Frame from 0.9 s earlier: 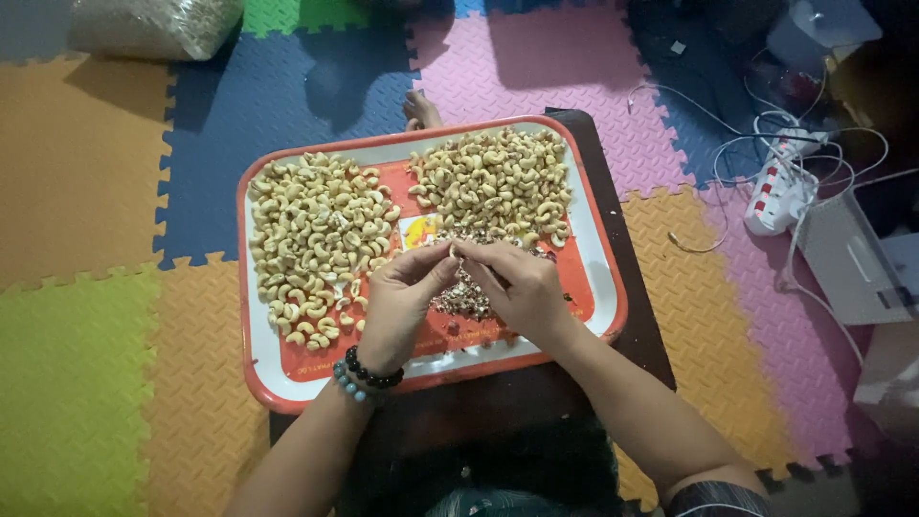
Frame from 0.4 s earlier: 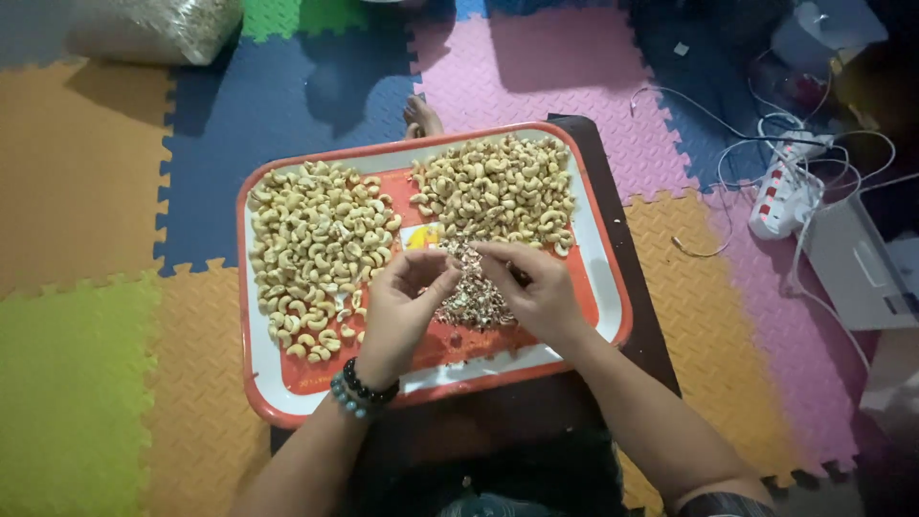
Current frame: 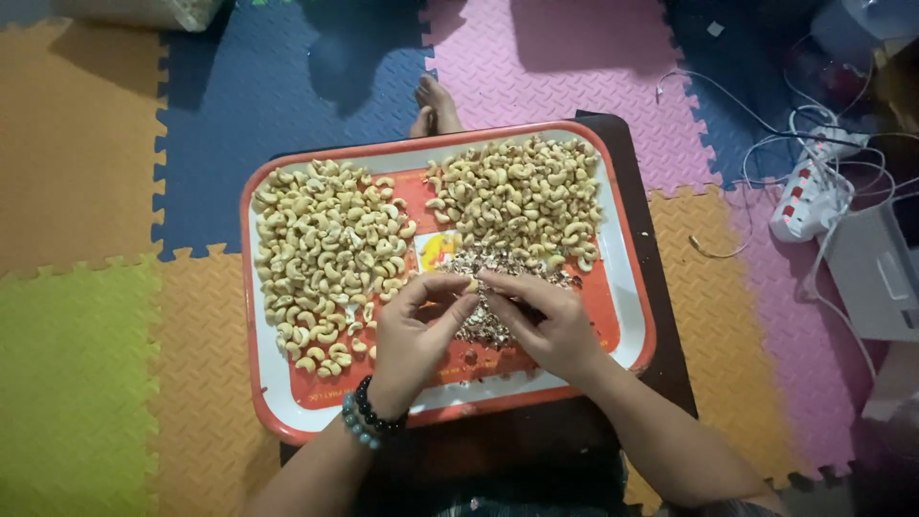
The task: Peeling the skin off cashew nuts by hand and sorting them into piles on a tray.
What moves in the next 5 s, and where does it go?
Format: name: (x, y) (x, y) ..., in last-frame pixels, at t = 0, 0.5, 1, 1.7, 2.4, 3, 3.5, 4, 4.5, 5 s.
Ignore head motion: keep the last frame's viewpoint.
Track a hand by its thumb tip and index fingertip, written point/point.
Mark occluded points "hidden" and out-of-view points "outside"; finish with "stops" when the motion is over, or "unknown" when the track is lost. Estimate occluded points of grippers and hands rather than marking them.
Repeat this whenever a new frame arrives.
pale cashew nut: (471, 286) (478, 290) (386, 270) hidden hidden hidden hidden hidden hidden hidden
pale cashew nut: hidden hidden hidden hidden (483, 291) (476, 282) (467, 278) (474, 289) stops
left hand: (483, 300)/(469, 282) (478, 309)/(470, 299) (398, 271)/(383, 259) (416, 278)/(419, 257) (488, 312)/(481, 274) (474, 303)/(477, 273) (466, 299)/(466, 268) (479, 311)/(477, 277) stops
right hand: (493, 301)/(482, 278) (497, 299)/(487, 282) (513, 287)/(530, 225) (539, 276)/(539, 266) (487, 299)/(489, 267) (508, 298)/(493, 270) (505, 302)/(485, 268) (495, 313)/(482, 277) (493, 312)/(479, 287) (498, 307)/(478, 288)

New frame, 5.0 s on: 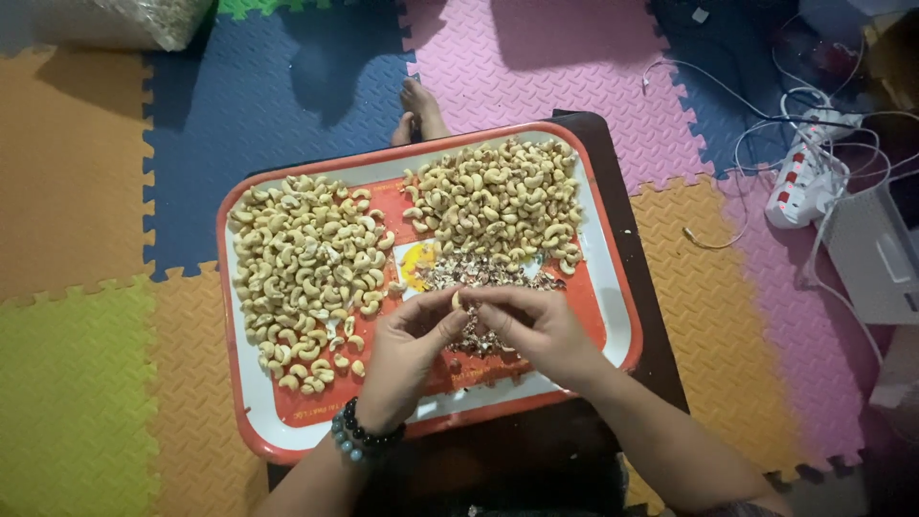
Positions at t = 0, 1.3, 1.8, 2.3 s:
left hand: (464, 319)/(464, 290) (454, 312)/(447, 287) stops

